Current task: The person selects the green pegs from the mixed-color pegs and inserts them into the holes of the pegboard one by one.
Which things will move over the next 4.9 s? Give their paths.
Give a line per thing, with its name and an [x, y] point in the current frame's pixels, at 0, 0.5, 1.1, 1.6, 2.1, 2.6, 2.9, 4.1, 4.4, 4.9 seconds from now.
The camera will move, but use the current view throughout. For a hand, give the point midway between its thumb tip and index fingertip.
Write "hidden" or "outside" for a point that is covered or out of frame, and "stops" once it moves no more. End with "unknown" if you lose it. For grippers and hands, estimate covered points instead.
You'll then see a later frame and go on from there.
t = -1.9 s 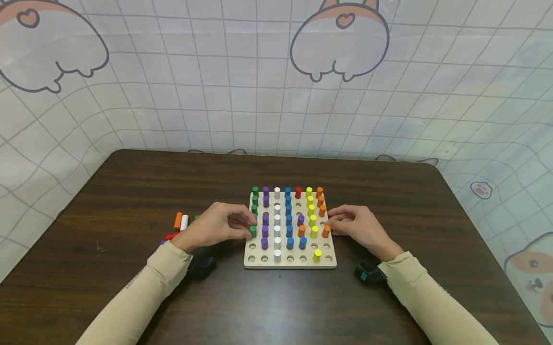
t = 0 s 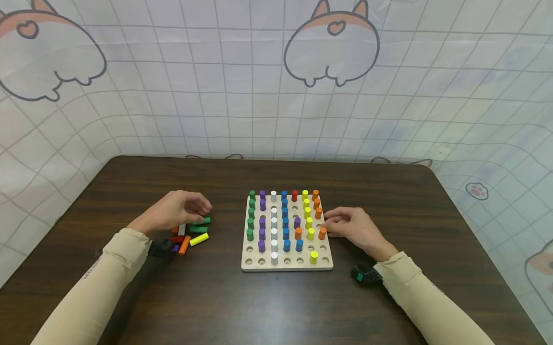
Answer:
green wooden peg: [202, 220] [204, 218] [206, 215] [207, 211] [211, 207] [218, 206] [225, 209] [240, 218] [241, 221] [245, 228]
left hand: [209, 215] [210, 214] [210, 216] [211, 213] [215, 209] [221, 208] [226, 211] [242, 221] [243, 222] [245, 229]

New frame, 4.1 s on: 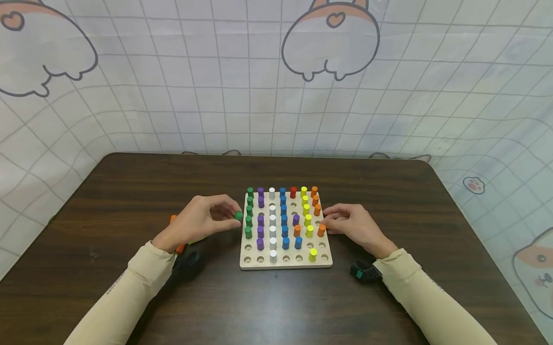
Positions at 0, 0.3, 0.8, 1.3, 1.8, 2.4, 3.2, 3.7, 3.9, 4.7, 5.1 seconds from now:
green wooden peg: [239, 217] [240, 219] [243, 227] [246, 233] [246, 241] stops
left hand: [240, 219] [241, 220] [244, 228] [246, 233] [247, 239] [248, 242] [239, 238] [225, 228] [221, 225] [211, 221] [205, 221]

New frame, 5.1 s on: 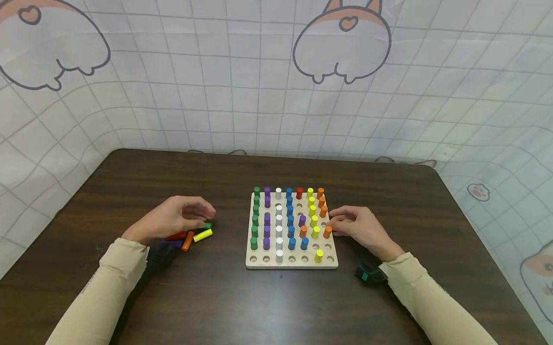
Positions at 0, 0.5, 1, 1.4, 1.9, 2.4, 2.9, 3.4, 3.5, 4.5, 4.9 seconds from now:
green wooden peg: [206, 225] [206, 224] [206, 223] [206, 221] [207, 220] [208, 217] [210, 208] [214, 207] [216, 207] [230, 217] [234, 222]
left hand: [212, 219] [212, 220] [211, 219] [211, 219] [212, 219] [213, 213] [214, 207] [217, 207] [219, 207] [233, 218] [237, 224]

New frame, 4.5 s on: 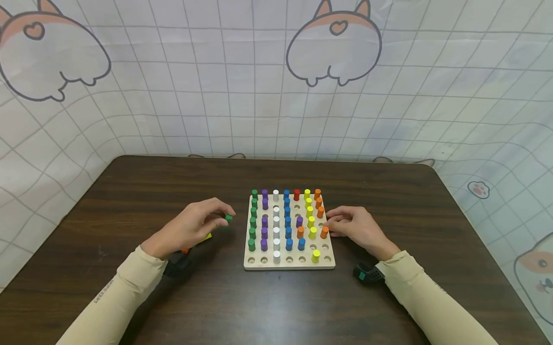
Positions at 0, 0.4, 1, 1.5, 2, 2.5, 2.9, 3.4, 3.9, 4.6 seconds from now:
green wooden peg: [228, 218] [232, 223] [239, 234] [243, 243] [248, 252] [249, 255] stops
left hand: [231, 220] [235, 226] [243, 235] [246, 244] [249, 250] stops

